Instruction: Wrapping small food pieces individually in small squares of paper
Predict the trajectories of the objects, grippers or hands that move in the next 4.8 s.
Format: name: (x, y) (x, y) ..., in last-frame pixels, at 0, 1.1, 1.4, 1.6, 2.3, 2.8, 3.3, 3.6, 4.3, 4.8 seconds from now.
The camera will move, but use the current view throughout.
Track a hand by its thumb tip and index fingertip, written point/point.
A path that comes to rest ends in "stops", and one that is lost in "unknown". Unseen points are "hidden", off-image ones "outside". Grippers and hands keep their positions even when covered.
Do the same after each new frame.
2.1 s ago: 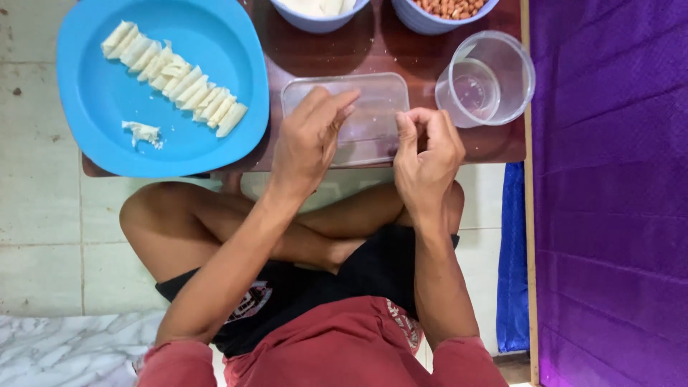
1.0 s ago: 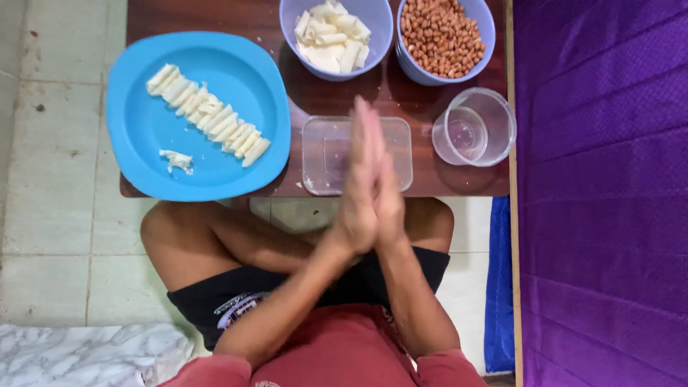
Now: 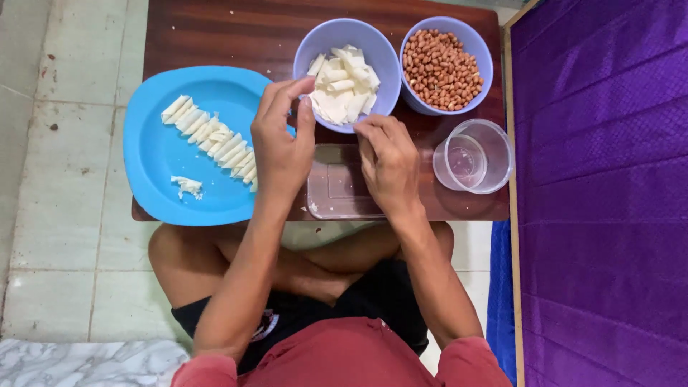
small white wrapper sheet: hidden (354, 113) (366, 158) (364, 168) (358, 170) (361, 172) (360, 178) (357, 177) (359, 182) (360, 171)
lavender bowl of white wrappers: (347, 75) (338, 91) stops
left hand: (309, 104)/(313, 82) (341, 130)/(347, 101) (366, 174)/(366, 142) (368, 183)/(373, 150) (357, 168)/(358, 161) (353, 162)/(360, 163) (362, 178)/(366, 172) (358, 179)/(364, 177) (350, 179)/(357, 183) (355, 165)/(360, 168)
right hand: (362, 136)/(358, 126) (384, 136)/(382, 113) (371, 164)/(374, 154) (371, 173)/(373, 166) (374, 171)/(379, 166) (382, 166)/(384, 161) (369, 174)/(369, 171) (366, 176)/(365, 171) (372, 178)/(367, 176) (373, 173)/(373, 168)

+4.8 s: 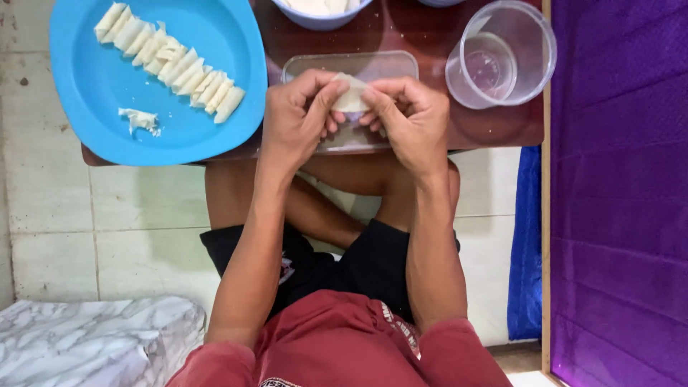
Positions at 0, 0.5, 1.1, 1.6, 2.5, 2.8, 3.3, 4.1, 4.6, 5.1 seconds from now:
small white wrapper sheet: (350, 95) (352, 96) (351, 94) (351, 96) (353, 105) (351, 112) (347, 103) (350, 103) (350, 92) (345, 87)
left hand: (343, 86)/(349, 90) (353, 87)/(356, 76) (342, 78)/(352, 75) (353, 99)/(350, 66) (349, 81)/(354, 88) (353, 91)/(358, 95) (340, 79)/(345, 101) (351, 75)/(344, 101) (337, 71)/(346, 79) (325, 61)/(335, 63)
right hand: (367, 96)/(367, 91) (367, 94)/(363, 91) (374, 94)/(374, 88) (379, 99)/(382, 80) (372, 85)/(365, 83) (371, 88)/(368, 86) (371, 87)/(369, 83) (368, 89)/(366, 91) (373, 81)/(361, 78) (373, 82)/(366, 93)

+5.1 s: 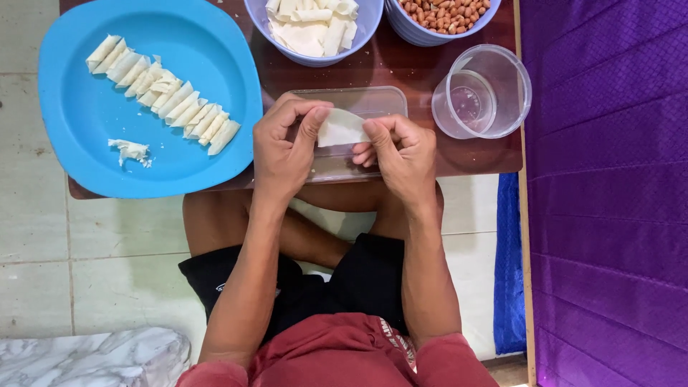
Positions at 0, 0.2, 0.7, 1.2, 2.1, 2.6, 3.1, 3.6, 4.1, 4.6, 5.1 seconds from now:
small white wrapper sheet: (343, 127) (346, 126) (353, 152) (359, 145) (363, 138) (375, 134) (374, 136) (378, 131) (362, 124) (361, 123) (356, 121)
left hand: (326, 107)/(334, 106) (332, 108)/(339, 117) (353, 127)/(347, 140) (355, 130)/(352, 131) (352, 134)/(357, 134) (344, 130)/(347, 127) (351, 132)/(357, 131) (359, 137)/(359, 134) (356, 131)/(359, 134) (351, 124)/(359, 127) (347, 122)/(355, 125)
right hand: (369, 121)/(362, 130) (369, 121)/(360, 137) (361, 135)/(356, 131) (371, 125)/(366, 126) (372, 121)/(368, 130) (391, 118)/(384, 124) (390, 120)/(378, 129) (369, 130)/(363, 151) (369, 128)/(363, 131) (377, 120)/(368, 122) (373, 119)/(365, 124)

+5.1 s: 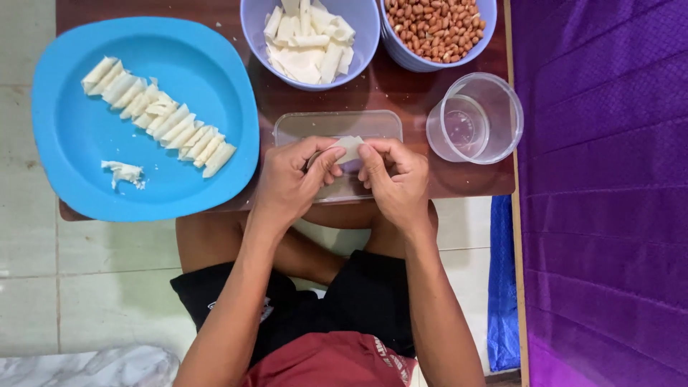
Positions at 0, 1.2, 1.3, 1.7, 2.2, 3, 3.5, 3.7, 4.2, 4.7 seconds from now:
small white wrapper sheet: (347, 148) (344, 167) (346, 166) (350, 166) (347, 165) (360, 152) (357, 148) (358, 148) (346, 161) (347, 164)
left hand: (338, 150)/(346, 152) (340, 151)/(348, 150) (340, 154)/(346, 142) (341, 151)/(351, 166) (344, 150)/(351, 153) (339, 148)/(346, 151) (336, 145)/(344, 145) (334, 144)/(341, 145) (346, 151)/(346, 153) (344, 149)/(351, 157)
right hand: (364, 146)/(357, 150) (354, 151)/(352, 146) (354, 150)/(353, 145) (356, 149)/(353, 142) (355, 149)/(352, 144) (356, 154)/(360, 135) (360, 153)/(361, 146) (386, 140)/(366, 140) (360, 154)/(356, 156) (357, 145)/(353, 146)

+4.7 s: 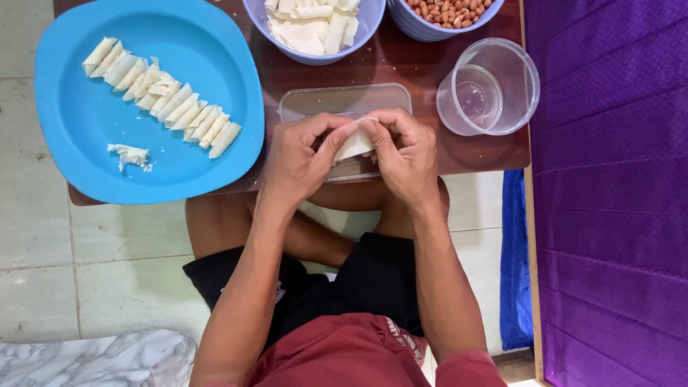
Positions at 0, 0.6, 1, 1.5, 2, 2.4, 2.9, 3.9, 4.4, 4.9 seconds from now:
small white wrapper sheet: (355, 141) (351, 160) (352, 144) (348, 147) (350, 121) (350, 121) (354, 125) (351, 117) (350, 133) (346, 132)
left hand: (352, 124)/(358, 133) (355, 125)/(332, 159) (357, 124)/(326, 162) (343, 109)/(331, 153) (338, 108)/(340, 144) (337, 111)/(336, 134) (341, 119)/(349, 122) (322, 111)/(339, 117) (345, 127)/(351, 111) (338, 121)/(345, 112)
right hand: (364, 121)/(360, 122) (361, 128)/(356, 128) (367, 124)/(369, 109) (352, 139)/(355, 99) (363, 122)/(357, 84) (368, 125)/(363, 88) (357, 131)/(366, 93) (383, 110)/(378, 108) (365, 129)/(370, 109) (361, 130)/(359, 121)

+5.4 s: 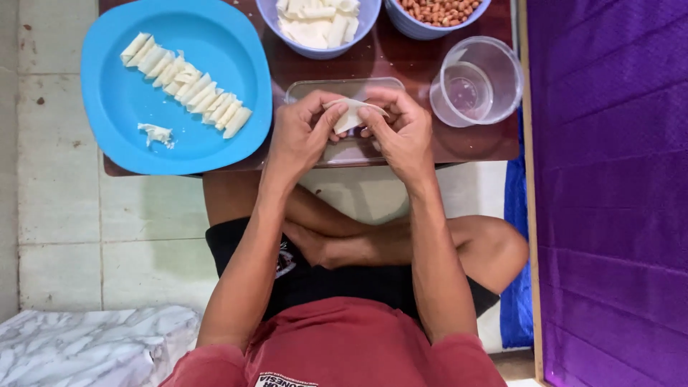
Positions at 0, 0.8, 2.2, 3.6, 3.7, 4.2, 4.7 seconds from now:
small white wrapper sheet: (350, 115) (351, 107) (356, 103) (340, 100) (340, 100) (364, 107) (364, 107)
left hand: (344, 107)/(349, 104) (344, 97)/(352, 106) (342, 100)/(349, 104) (331, 97)/(342, 113) (332, 98)/(341, 116) (369, 74)/(371, 89) (386, 42)/(394, 16)
right hand: (362, 110)/(366, 96) (361, 107)/(360, 101) (373, 98)/(382, 78) (342, 119)/(339, 109) (341, 119)/(339, 112) (393, 83)/(386, 76) (425, 31)/(414, 23)

